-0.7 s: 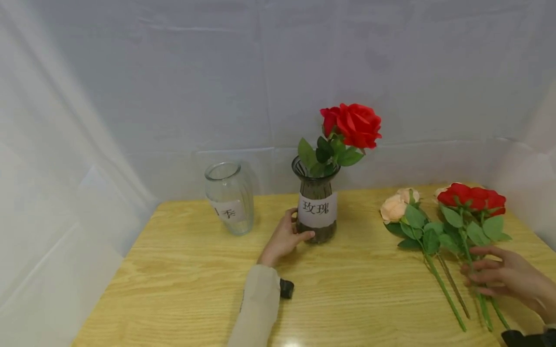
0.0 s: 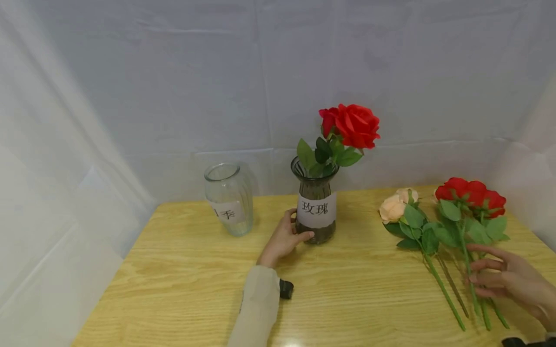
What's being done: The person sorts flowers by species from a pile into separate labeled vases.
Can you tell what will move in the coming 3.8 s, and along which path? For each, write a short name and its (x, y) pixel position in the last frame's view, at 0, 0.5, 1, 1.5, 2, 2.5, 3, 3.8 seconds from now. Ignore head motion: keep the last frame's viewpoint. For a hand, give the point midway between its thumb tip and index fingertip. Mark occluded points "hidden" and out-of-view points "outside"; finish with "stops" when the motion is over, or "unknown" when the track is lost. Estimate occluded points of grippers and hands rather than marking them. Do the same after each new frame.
red rose: (460, 229) (468, 211) (460, 206) (457, 199) (451, 187) (447, 178) (443, 171) (445, 166)
right hand: (457, 258) (453, 240) (443, 228) (432, 215) (415, 203) (404, 192) (395, 183) (383, 171)

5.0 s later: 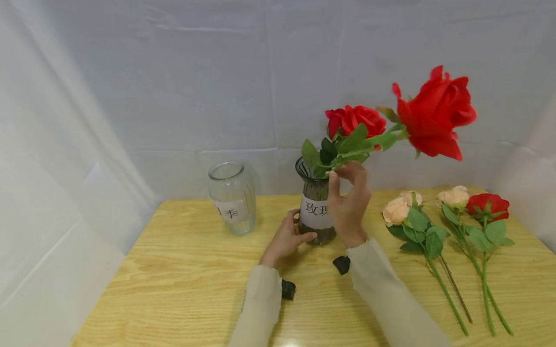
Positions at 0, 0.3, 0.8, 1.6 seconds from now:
red rose: (388, 138) (336, 135) (284, 149) (295, 161)
right hand: (329, 166) (316, 165) (303, 169) (355, 186)

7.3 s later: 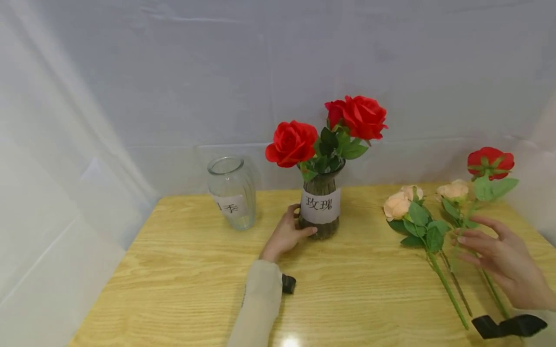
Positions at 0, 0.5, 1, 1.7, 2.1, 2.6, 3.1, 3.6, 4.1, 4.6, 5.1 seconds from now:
red rose: (476, 202) (470, 185) (459, 179) (454, 166) (453, 163) (456, 160) (452, 155) (452, 152) (455, 138) (451, 129) (381, 103)
right hand: (453, 222) (440, 209) (428, 203) (408, 190) (403, 182) (401, 176) (391, 168) (381, 160) (372, 155) (350, 159) (326, 163)

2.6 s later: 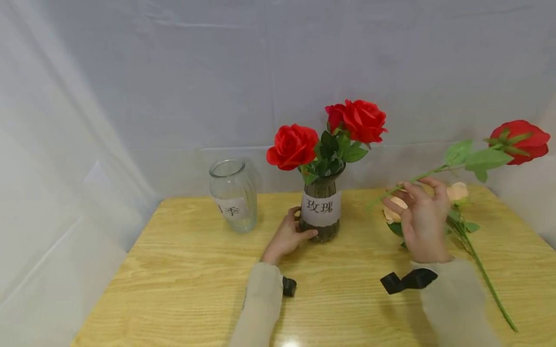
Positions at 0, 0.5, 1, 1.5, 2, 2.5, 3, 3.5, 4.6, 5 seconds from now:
red rose: (455, 163) (452, 158) (451, 154) (454, 141) (450, 132) (381, 106) (338, 170) stops
left hand: (300, 216) (300, 216) (300, 216) (300, 217) (300, 216) (301, 216) (301, 216) (301, 216) (244, 224) (222, 218)
right hand: (401, 179) (391, 170) (380, 162) (372, 158) (350, 162) (326, 166) (326, 169) (353, 186) (413, 211) (425, 216)

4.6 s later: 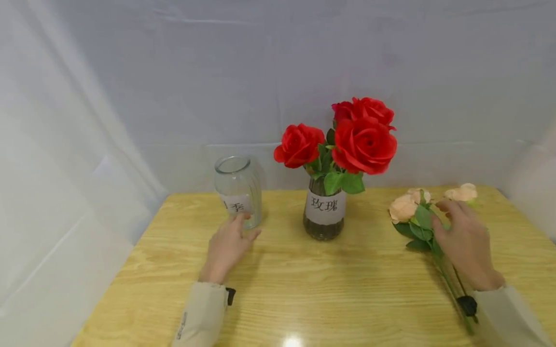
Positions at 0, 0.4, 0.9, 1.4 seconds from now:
left hand: (249, 221) (227, 214) (235, 209) (236, 211)
right hand: (420, 211) (432, 217) stops

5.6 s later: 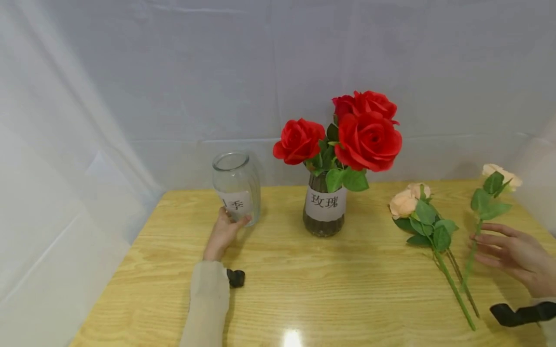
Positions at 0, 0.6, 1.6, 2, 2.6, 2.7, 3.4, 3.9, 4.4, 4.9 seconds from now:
peach rose: (481, 219) (471, 215) (447, 210) (434, 207) (411, 206) (406, 205) (382, 199) (366, 197) (354, 194) (339, 198)
right hand: (466, 226) (455, 223) (419, 222) (402, 222) (373, 211) (369, 211) (338, 203) (322, 196) (306, 187) (291, 190)

